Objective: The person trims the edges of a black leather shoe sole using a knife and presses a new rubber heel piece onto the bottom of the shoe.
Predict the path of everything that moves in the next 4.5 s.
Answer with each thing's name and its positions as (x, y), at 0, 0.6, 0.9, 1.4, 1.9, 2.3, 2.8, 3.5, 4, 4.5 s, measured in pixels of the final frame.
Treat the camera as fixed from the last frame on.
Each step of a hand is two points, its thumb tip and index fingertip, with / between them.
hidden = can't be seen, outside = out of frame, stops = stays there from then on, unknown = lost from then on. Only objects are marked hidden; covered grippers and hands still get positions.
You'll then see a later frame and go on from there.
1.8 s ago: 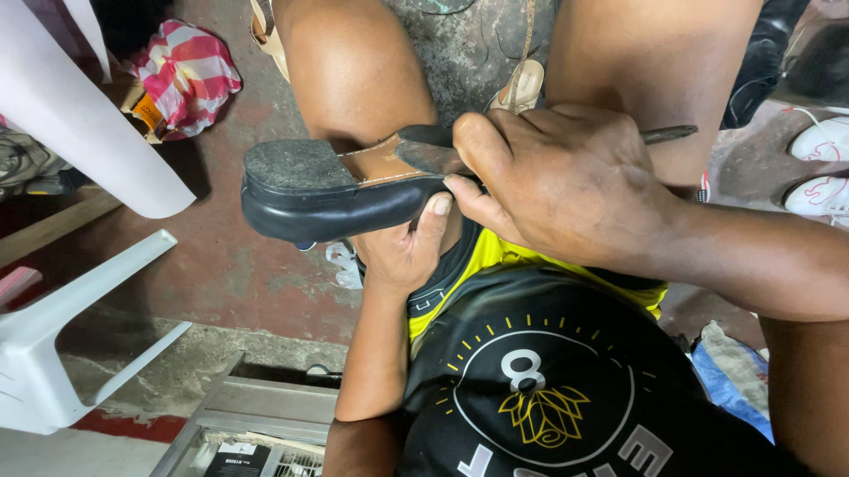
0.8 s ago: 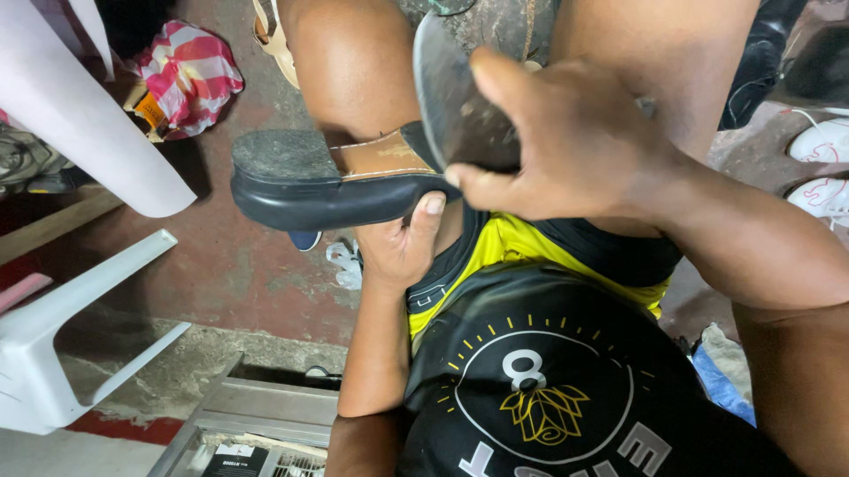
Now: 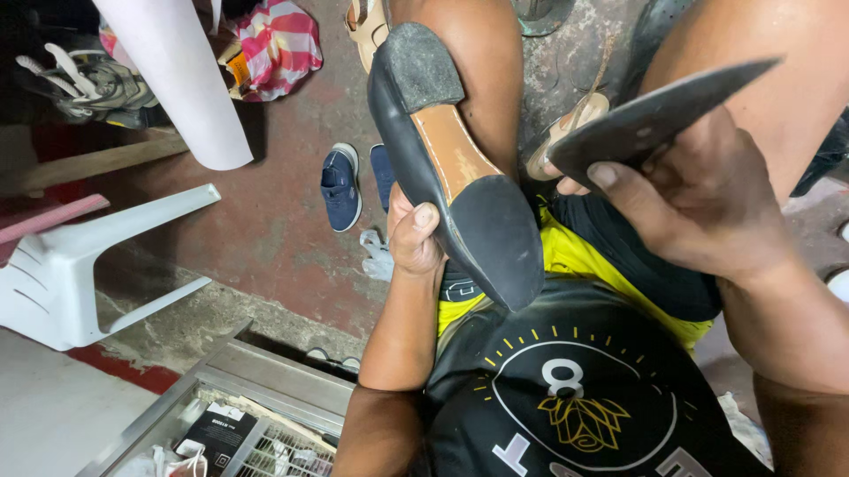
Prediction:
black leather shoe with tan and black sole: (448, 166) (444, 141) (445, 131) (446, 127) (443, 126) (439, 138) (433, 136) (432, 118) (464, 92) (483, 88)
curved steel knife: (624, 135) (536, 226) (526, 213) (527, 205) (527, 206) (549, 183) (612, 142) (584, 161) (614, 139) (689, 110)
left hand: (426, 211)/(448, 177) (483, 172)/(473, 194) (484, 163)/(474, 184) (486, 160)/(482, 178) (483, 161)/(479, 181) (468, 175)/(472, 191) (404, 203)/(427, 147) (383, 162)/(431, 102) (392, 118)/(456, 92) (457, 109)/(458, 45)
right hand: (593, 174)/(587, 132) (560, 200)/(520, 148) (559, 184)/(514, 132) (557, 174)/(513, 129) (557, 186)/(509, 134) (568, 153)/(531, 104) (541, 178)/(534, 148) (506, 207)/(506, 163) (542, 172)/(534, 116) (633, 126)/(598, 82)

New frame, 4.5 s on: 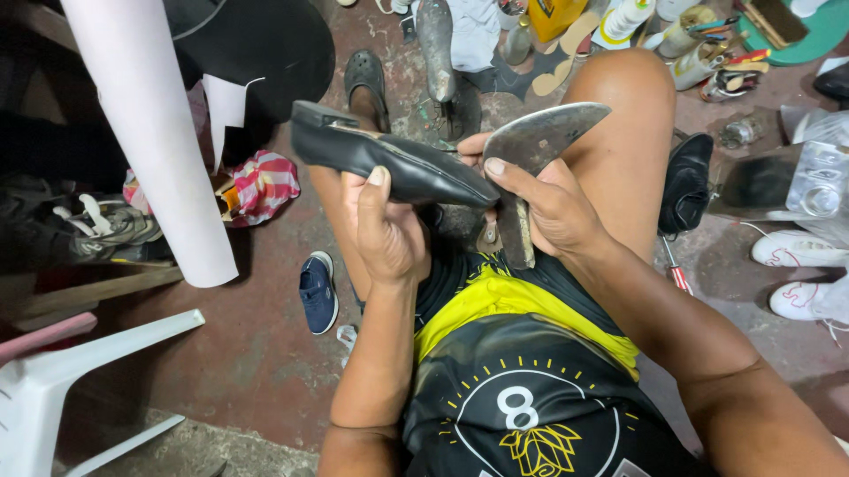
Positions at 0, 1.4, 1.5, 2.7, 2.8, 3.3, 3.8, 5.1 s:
black leather shoe with tan and black sole: (395, 162) (401, 166) (407, 163) (480, 144) (480, 143) (473, 144) (470, 137) (406, 164)
curved steel knife: (527, 148) (544, 158) (566, 163) (602, 199) (599, 202) (655, 179) (590, 206) (622, 142)
left hand: (378, 176)/(374, 139) (443, 171)/(423, 166) (454, 167)/(437, 164) (531, 159)/(516, 152) (531, 160)/(518, 155) (525, 151)/(520, 156) (521, 142)/(516, 149) (391, 215)/(403, 193)
right hand: (492, 164)/(469, 145) (505, 156)/(480, 144) (516, 161)/(498, 142) (602, 170)/(579, 136) (602, 172)/(577, 138) (612, 154)/(606, 136) (596, 181)/(569, 144) (561, 162)/(544, 155)

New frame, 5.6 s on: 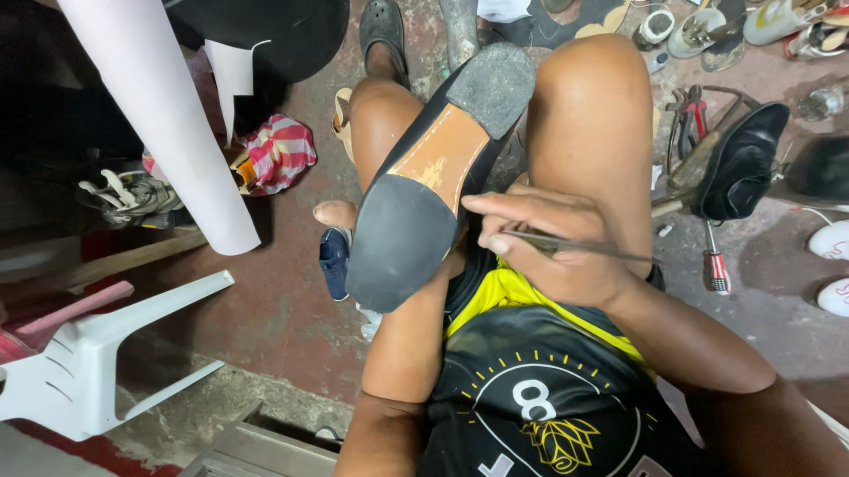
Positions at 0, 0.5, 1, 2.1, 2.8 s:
black leather shoe with tan and black sole: (435, 175) (435, 174) (421, 170) (384, 173) (324, 179)
curved steel knife: (557, 244) (532, 220) (519, 222) (611, 209) (707, 199)
left hand: (406, 207)/(431, 178) (409, 212)/(439, 177) (388, 211)/(421, 171) (426, 243)/(411, 147) (403, 215)/(379, 147)
right hand: (496, 238)/(472, 201) (458, 223)/(450, 204) (450, 228)/(447, 199) (525, 211)/(544, 170) (673, 220)/(723, 198)

